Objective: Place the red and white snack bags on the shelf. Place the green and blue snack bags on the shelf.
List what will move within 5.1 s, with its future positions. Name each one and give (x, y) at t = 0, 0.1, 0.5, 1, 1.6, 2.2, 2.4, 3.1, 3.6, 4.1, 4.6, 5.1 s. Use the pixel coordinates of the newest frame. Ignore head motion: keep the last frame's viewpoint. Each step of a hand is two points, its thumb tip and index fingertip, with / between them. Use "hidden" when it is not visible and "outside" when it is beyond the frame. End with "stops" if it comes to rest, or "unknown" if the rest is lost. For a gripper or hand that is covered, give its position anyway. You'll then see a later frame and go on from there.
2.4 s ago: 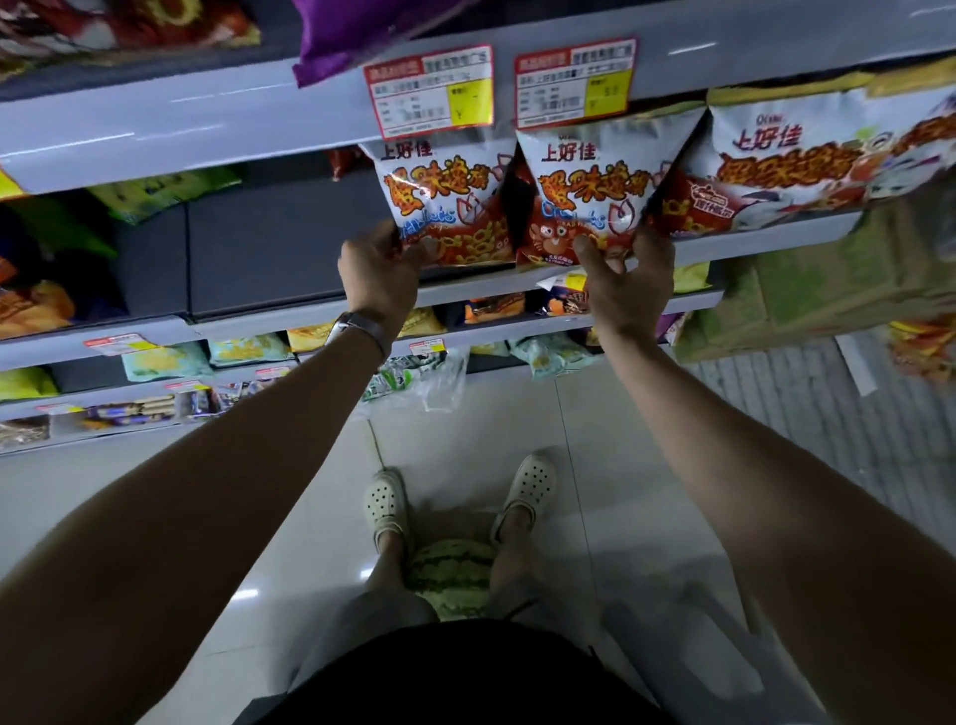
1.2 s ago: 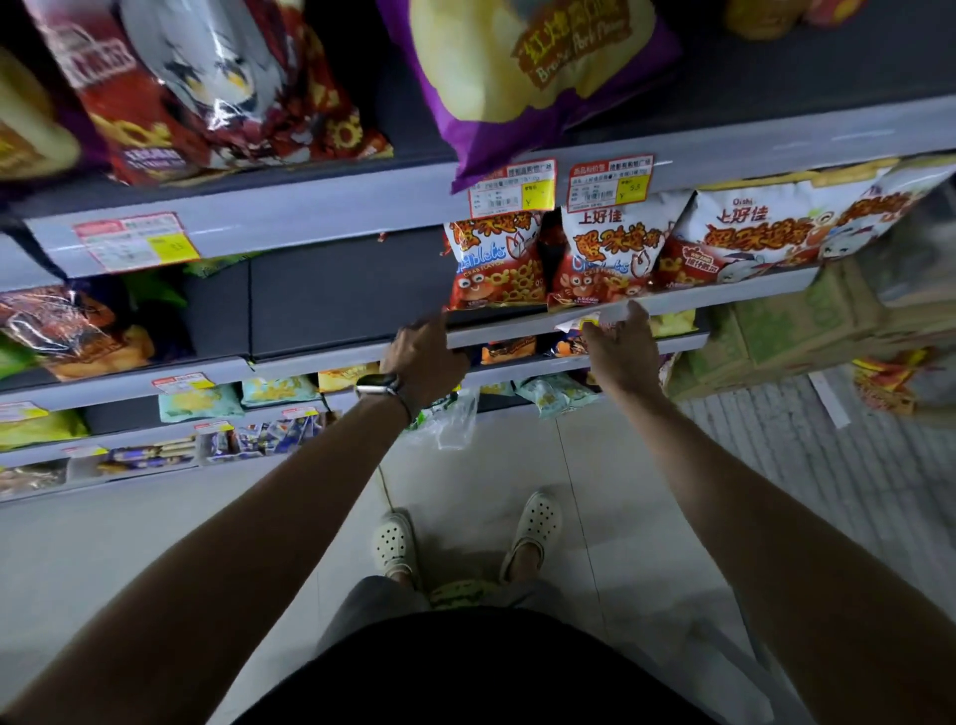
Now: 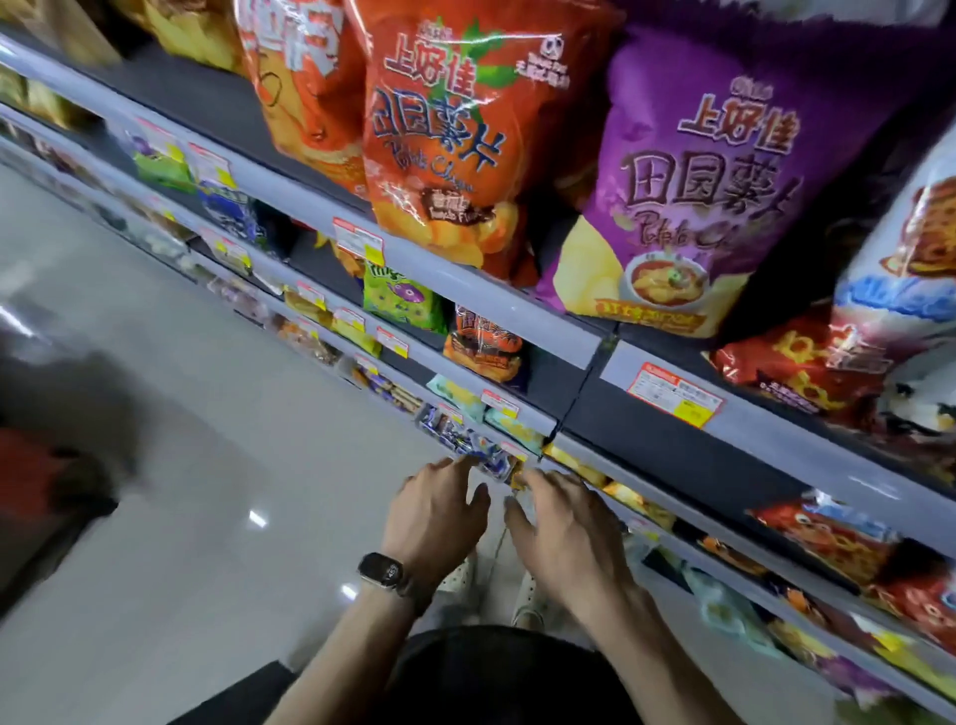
green onion rings bag: (400, 296) (400, 296) (400, 296) (400, 296) (405, 281) (392, 277) (365, 285) (315, 285) (411, 333) (502, 329) (497, 342) (497, 342)
dark blue and orange chip bag: (485, 344) (485, 344) (485, 344) (485, 344) (489, 331) (500, 335) (469, 325) (399, 273) (389, 281) stops
left hand: (485, 477)/(483, 449) (461, 472)/(460, 445) (375, 411)/(382, 393) (339, 351)/(343, 316) (400, 298)/(386, 265) (376, 301)/(371, 288) (344, 320)/(339, 307) (299, 321)/(288, 312) (380, 363)/(370, 352) (467, 346)/(463, 325) (447, 359)/(441, 321) (319, 389)/(330, 370)
right hand: (506, 493)/(516, 476) (491, 478)/(501, 465) (421, 415)/(437, 406) (415, 406)/(445, 394) (466, 345)/(515, 338) (473, 347)/(519, 350) (444, 337)/(490, 334) (382, 289)/(429, 285) (426, 375)/(429, 375) (494, 360)/(508, 360) (501, 370)/(525, 367) (358, 403)/(371, 401)

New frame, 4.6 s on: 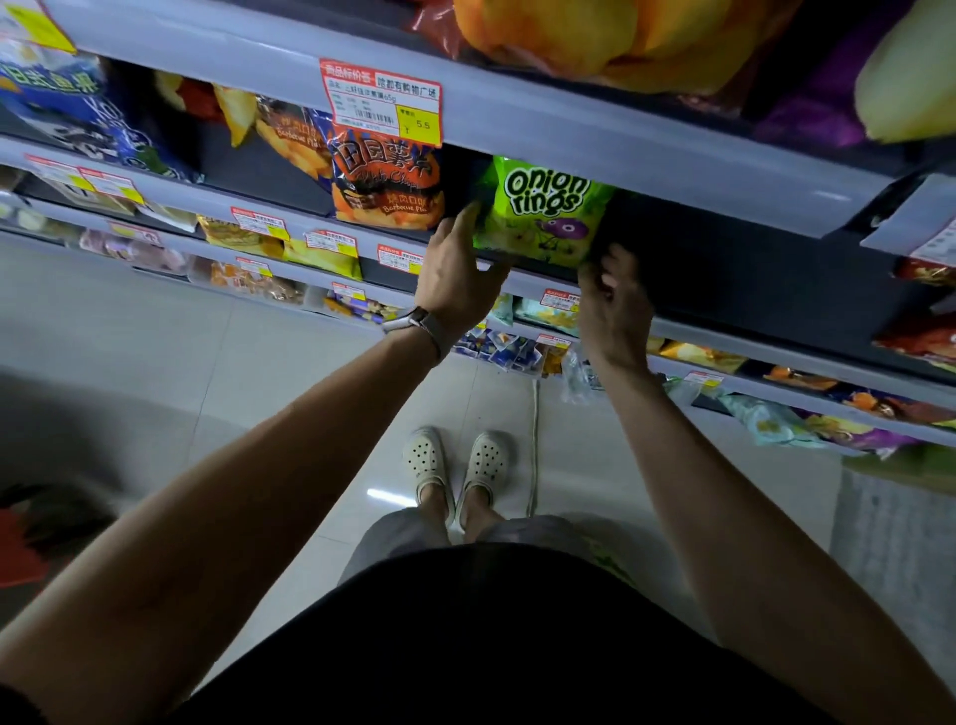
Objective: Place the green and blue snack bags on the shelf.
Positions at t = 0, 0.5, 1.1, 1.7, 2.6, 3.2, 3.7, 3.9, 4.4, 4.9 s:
blue and white fish snack bag: (82, 112) (82, 112) (82, 112) (82, 112) (80, 94) (78, 92) outside outside outside outside
left hand: (506, 265)/(475, 213) (365, 362)/(362, 329) (12, 450)/(46, 419) outside outside outside outside outside outside outside
right hand: (585, 261)/(607, 247) (430, 365)/(437, 354) (83, 450)/(126, 412) outside/(27, 254) (71, 135)/(138, 125) (112, 135)/(96, 143) (4, 93)/(29, 101) outside/(8, 68) outside outside

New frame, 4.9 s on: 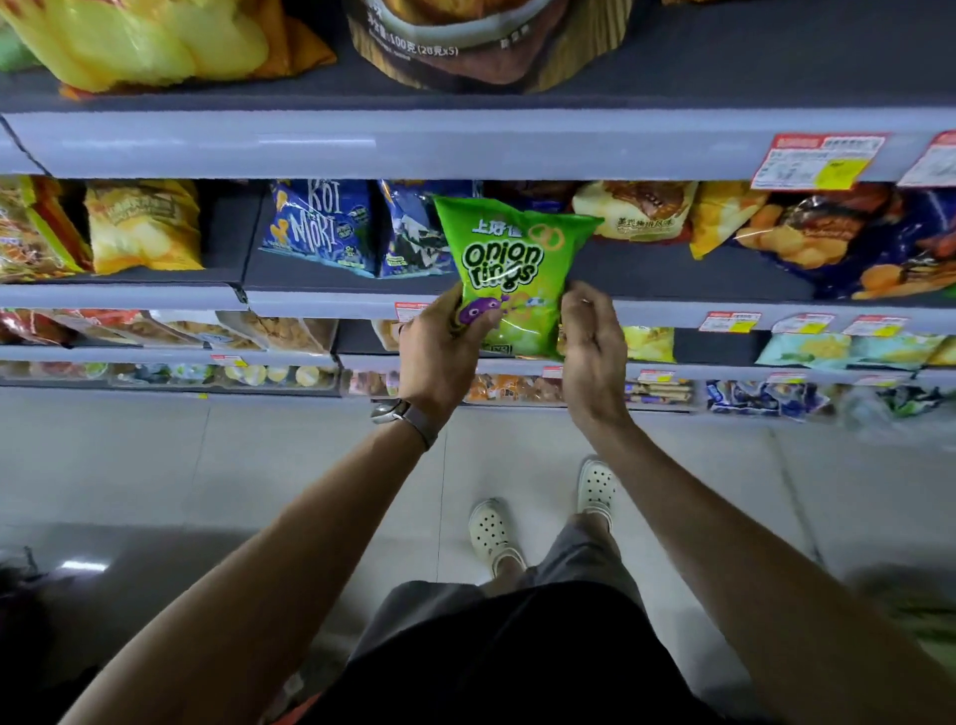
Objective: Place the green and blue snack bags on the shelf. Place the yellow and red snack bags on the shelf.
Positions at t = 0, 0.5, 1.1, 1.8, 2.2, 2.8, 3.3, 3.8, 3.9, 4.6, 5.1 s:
green onion rings bag: (511, 274) (628, 237) (633, 250) (647, 249) (647, 249) (647, 249) hidden hidden hidden hidden hidden
left hand: (495, 309)/(484, 310) (603, 273)/(589, 277) (603, 291)/(584, 259) (533, 437)/(525, 400) (448, 511)/(433, 496) (144, 563)/(151, 534) outside outside outside (11, 239)/outside (12, 239)/(37, 244)
right hand: (566, 300)/(561, 290) (653, 268)/(685, 230) (663, 290)/(684, 258) (575, 452)/(572, 431) (499, 477)/(487, 445) (212, 540)/(230, 499) outside/(16, 479) outside/(0, 369) outside/(18, 360) (97, 185)/(175, 196) (77, 209)/(187, 226)

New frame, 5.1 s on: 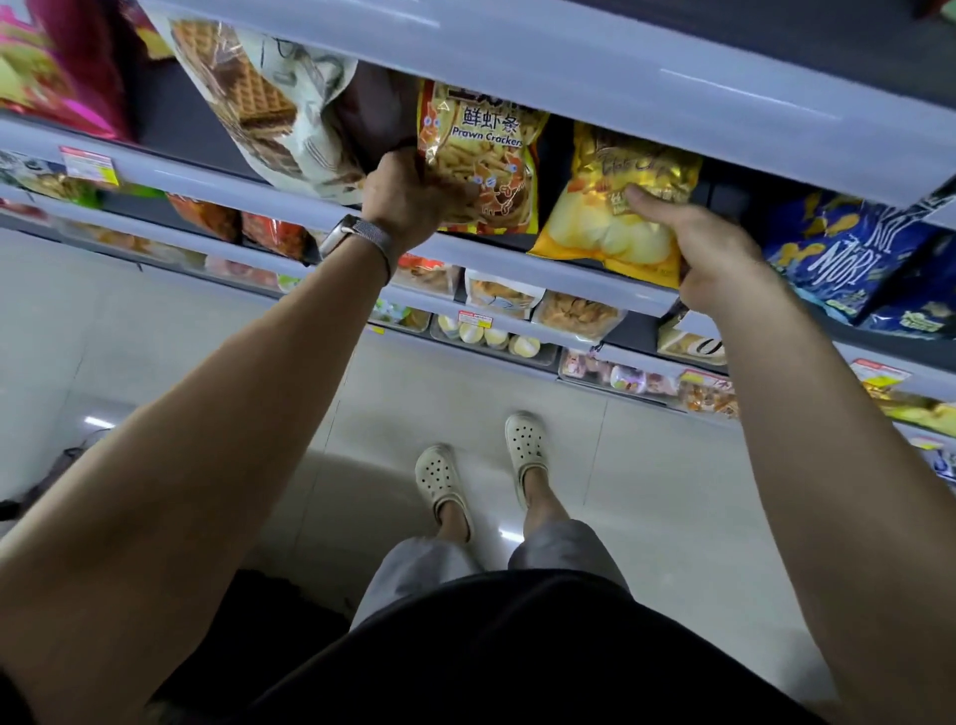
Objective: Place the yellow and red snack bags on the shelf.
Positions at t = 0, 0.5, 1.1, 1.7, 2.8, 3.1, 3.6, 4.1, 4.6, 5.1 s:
yellow and red prawn cracker bag: (481, 161) (453, 182) (362, 249) (573, 223) (635, 222) (625, 215) (625, 215) (625, 215) hidden hidden
golden yellow potato chip bag: (620, 205) (635, 203) (484, 152) (465, 172) (465, 172) (465, 172) (465, 172) (465, 172) (465, 172) hidden
left hand: (482, 187)/(446, 181) (452, 245)/(422, 229) (358, 307)/(340, 280) (538, 277)/(508, 258) (580, 272)/(558, 217) (490, 325)/(479, 283) (191, 409)/(204, 360) (37, 352)/(55, 312) outside outside
right hand: (624, 183)/(640, 206) (630, 217)/(647, 210) (472, 199)/(492, 180) (572, 296)/(593, 268) (664, 273)/(675, 247) (630, 306)/(666, 268) (269, 413)/(290, 377) (77, 322)/(117, 287) (3, 288)/(35, 266) outside

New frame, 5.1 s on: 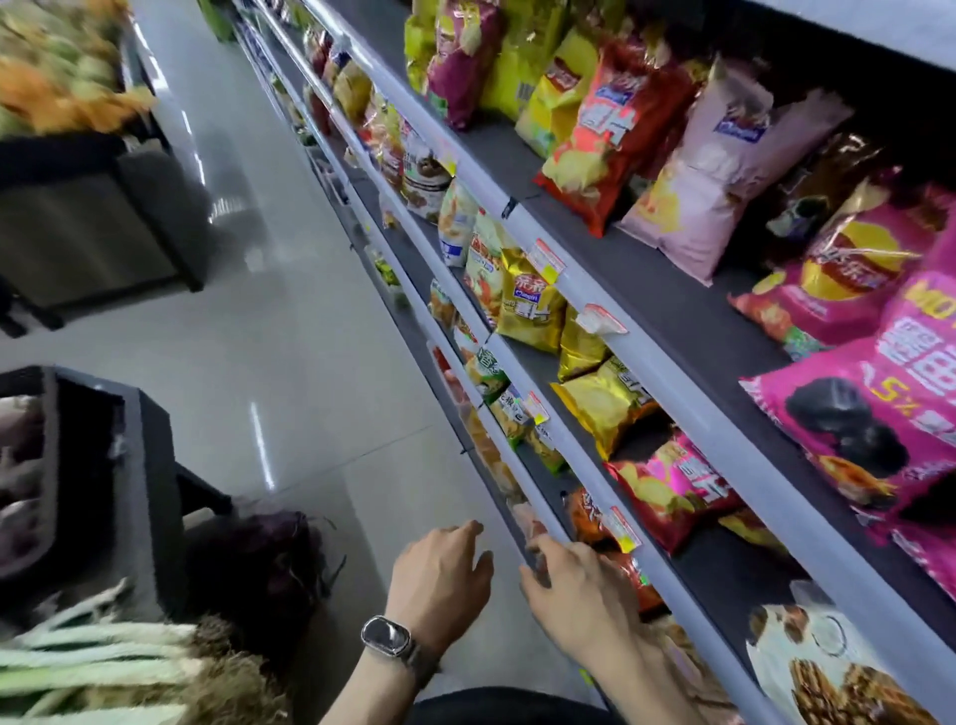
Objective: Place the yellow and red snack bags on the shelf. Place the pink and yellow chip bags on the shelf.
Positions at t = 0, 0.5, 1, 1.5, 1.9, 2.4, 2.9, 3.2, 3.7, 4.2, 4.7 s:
pink Lay's chip bag: (460, 60) (460, 60) (460, 60) (460, 60) (460, 60) (466, 57) (447, 29) (416, 33) (426, 42) (406, 17) (374, 21)
yellow Lay's chip bag: (560, 93) (560, 93) (560, 93) (560, 93) (560, 93) (553, 82) (559, 97) (531, 93) (526, 71) (462, 40) (443, 35)
left hand: (490, 544)/(484, 515) (414, 456)/(412, 447) (407, 291)/(405, 286) (427, 145)/(433, 130) (453, 81)/(428, 29) (464, 75)/(443, 31) (442, 40)/outside (415, 44)/(396, 8) (422, 49)/(405, 12) (404, 28)/outside (375, 30)/outside
right hand: (522, 558)/(526, 536) (435, 428)/(444, 422) (425, 287)/(429, 284) (462, 140)/(465, 136) (546, 144)/(580, 117) (508, 90)/(568, 86) (521, 83)/(547, 107) (507, 89)/(525, 99) (514, 73)/(525, 83) (450, 67)/(468, 63) (428, 58)/(463, 63)

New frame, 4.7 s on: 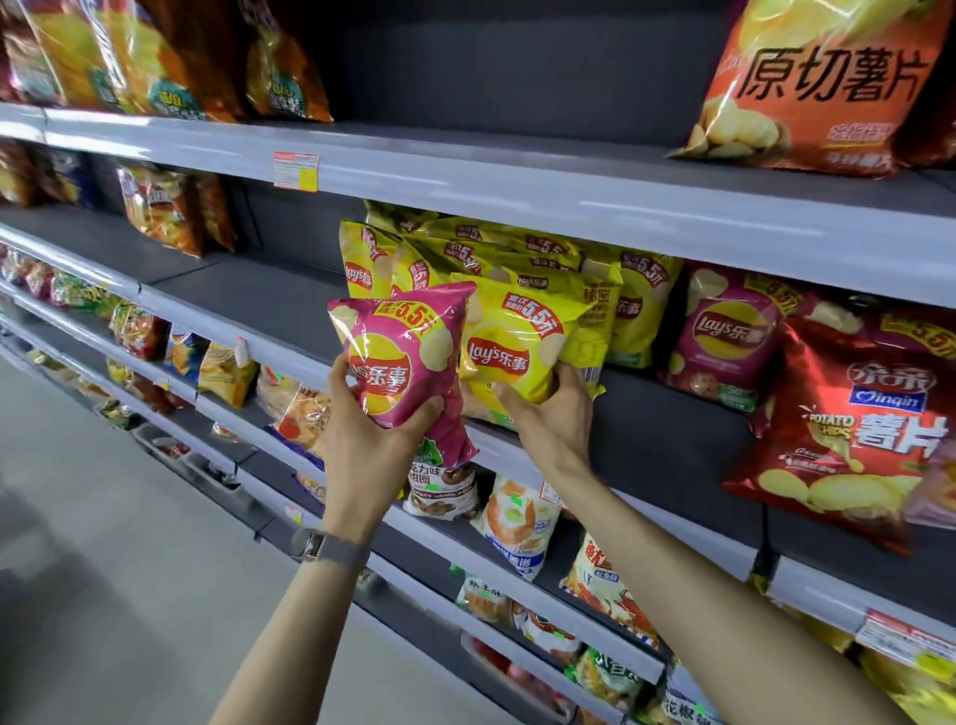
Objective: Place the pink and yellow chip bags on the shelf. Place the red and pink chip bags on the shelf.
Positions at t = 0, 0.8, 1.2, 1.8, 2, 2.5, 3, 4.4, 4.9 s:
pink Lay's chip bag: (403, 371) (631, 372) (643, 390) (675, 382) (687, 368) (690, 356) (690, 357) (750, 366) (750, 366)
yellow Lay's chip bag: (511, 353) (516, 352) (516, 352) (512, 348) (509, 349) (504, 350) (506, 346) (703, 387) (703, 387)
left hand: (440, 396)/(361, 352) (651, 415)/(566, 330) (639, 394)/(578, 346) (542, 400)/(500, 336) (533, 403)/(479, 338) (537, 405)/(467, 335) (533, 417)/(462, 345) (935, 468)/(794, 396) (914, 467)/(809, 400)
right hand: (495, 385)/(532, 369) (648, 435)/(654, 399) (597, 478)/(623, 396) (656, 414)/(687, 378) (664, 391)/(696, 368) (699, 395)/(719, 369) (659, 402)/(739, 385) outside outside

